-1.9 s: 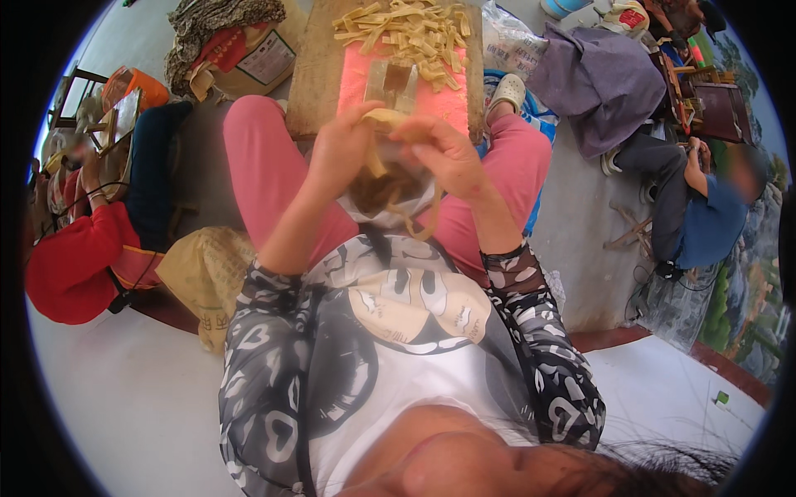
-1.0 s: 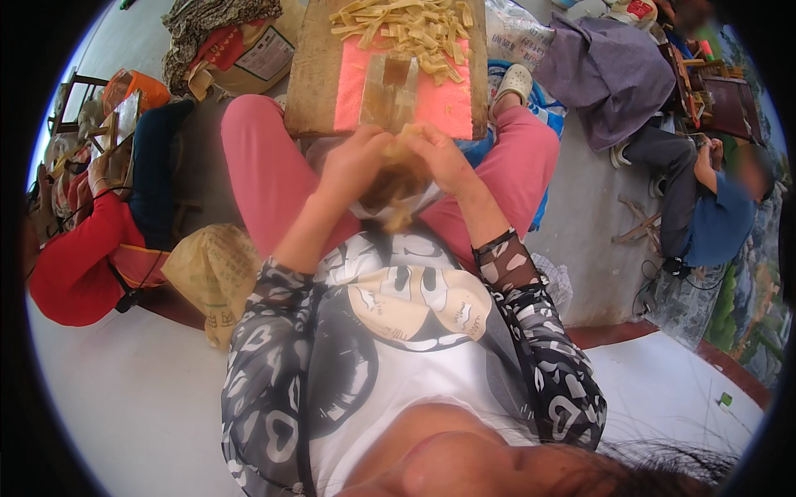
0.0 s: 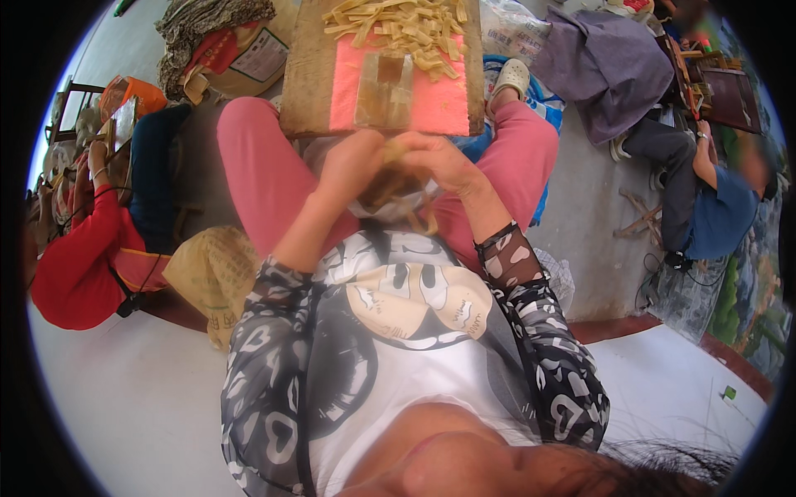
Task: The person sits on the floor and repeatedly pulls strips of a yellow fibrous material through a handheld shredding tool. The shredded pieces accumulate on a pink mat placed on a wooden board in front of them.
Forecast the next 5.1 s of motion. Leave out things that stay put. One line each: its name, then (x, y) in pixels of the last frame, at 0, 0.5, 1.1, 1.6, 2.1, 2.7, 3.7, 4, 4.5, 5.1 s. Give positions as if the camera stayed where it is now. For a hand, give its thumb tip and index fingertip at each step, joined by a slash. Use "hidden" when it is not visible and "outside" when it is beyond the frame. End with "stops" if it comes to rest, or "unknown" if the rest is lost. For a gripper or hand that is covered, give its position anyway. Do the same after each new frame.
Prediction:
yellow fibrous strip: (394, 150) (407, 153) (387, 187) (398, 173) (403, 158) (392, 108) (388, 134) (392, 145) (378, 153) (399, 139)
left hand: (383, 153)/(377, 145) (391, 155)/(386, 164) (404, 166)/(400, 167) (402, 162)/(396, 162) (382, 158)/(376, 157) (371, 109)/(381, 98) (355, 139)/(355, 122) (378, 155)/(378, 135) (366, 141)/(375, 139) (382, 153)/(384, 139)
right hand: (404, 156)/(392, 152) (423, 122)/(425, 126) (397, 141)/(405, 140) (404, 136)/(409, 134) (415, 129)/(418, 127) (410, 113)/(408, 98) (406, 143)/(401, 149) (404, 144)/(396, 155) (393, 154)/(378, 144) (403, 131)/(394, 132)

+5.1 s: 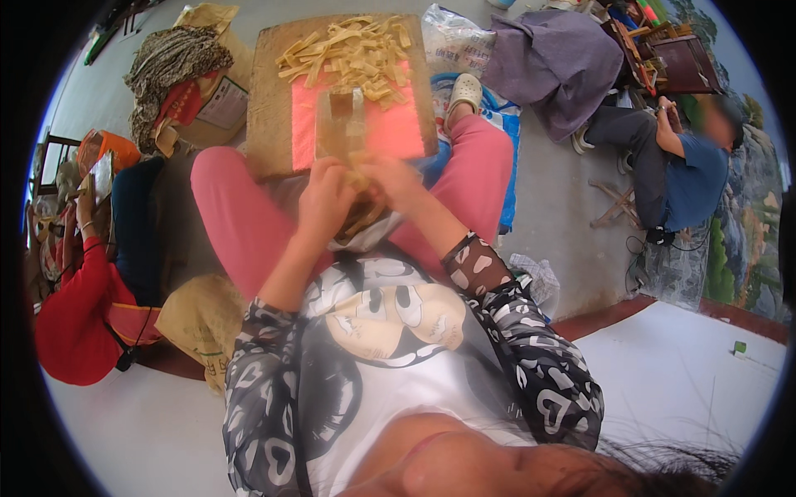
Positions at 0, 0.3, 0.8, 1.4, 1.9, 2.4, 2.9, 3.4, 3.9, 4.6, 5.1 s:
yellow fibrous strip: (358, 171) (348, 185) (337, 181) (347, 173) (355, 177) (374, 181) (352, 205) (351, 213) (364, 196) (354, 148) (347, 185)
left hand: (344, 187)/(344, 173) (341, 189)/(343, 179) (332, 183)/(329, 176) (343, 181)/(344, 175) (348, 184)/(348, 195) (351, 186)/(357, 194) (354, 186)/(355, 188) (360, 187)/(359, 192) (358, 196)/(348, 194) (329, 150)/(332, 138) (336, 184)/(337, 169)
right hand: (361, 163)/(352, 165) (348, 172)/(348, 181) (342, 185)/(338, 179) (357, 174)/(341, 173) (364, 160)/(356, 164) (388, 141)/(391, 143) (365, 166)/(371, 164) (363, 168)/(371, 167) (379, 149)/(383, 143) (370, 148)/(373, 146) (372, 155)/(367, 163)

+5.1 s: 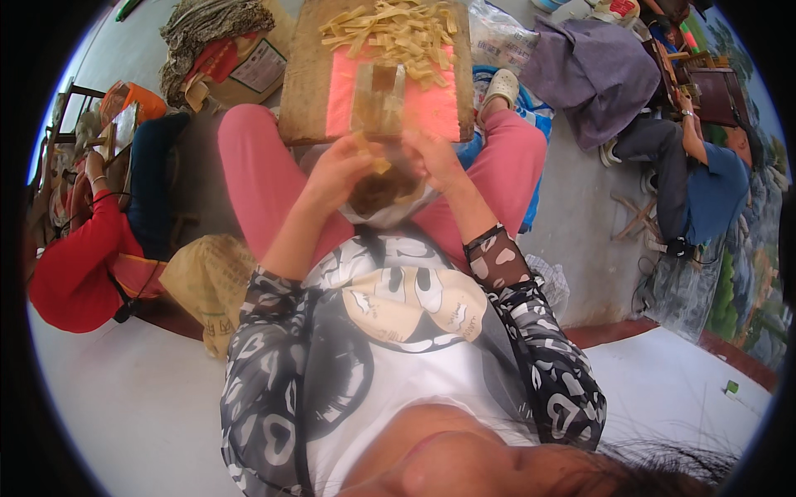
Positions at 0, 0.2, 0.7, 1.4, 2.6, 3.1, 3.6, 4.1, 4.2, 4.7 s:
yellow fibrous strip: (378, 159) (375, 162) (387, 151) (394, 156) (380, 138) (388, 145) (387, 153) (387, 117) (387, 115) (395, 128)
left hand: (368, 156)/(370, 142) (375, 161)/(374, 150) (370, 150)/(372, 166) (381, 160)/(383, 175) (370, 138)/(379, 136) (380, 154)/(382, 141) (377, 148)/(375, 150) (375, 109)/(371, 108) (371, 105)/(368, 106) (362, 105)/(361, 107)
right hand: (407, 133)/(401, 140) (390, 149)/(380, 154) (399, 152)/(394, 150) (390, 160)/(391, 163) (391, 145)/(386, 144) (384, 154)/(382, 148) (396, 147)/(394, 148) (394, 108)/(395, 108) (391, 107)/(391, 106) (404, 98)/(401, 99)

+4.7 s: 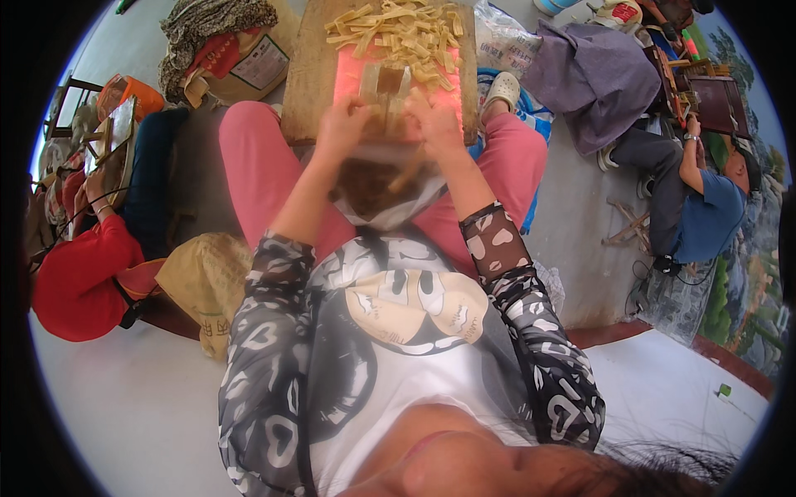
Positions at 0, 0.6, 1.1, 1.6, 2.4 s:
yellow fibrous strip: (398, 130) (394, 170) (389, 147) (400, 141) (392, 152)
left hand: (366, 107)/(364, 108) (384, 153)/(388, 157) (351, 136)/(351, 136) (344, 115)/(352, 113) (383, 163)/(386, 161)
right hand: (409, 101)/(405, 102) (397, 143)/(388, 142) (421, 153)/(403, 155) (436, 161)/(411, 163) (398, 151)/(388, 151)

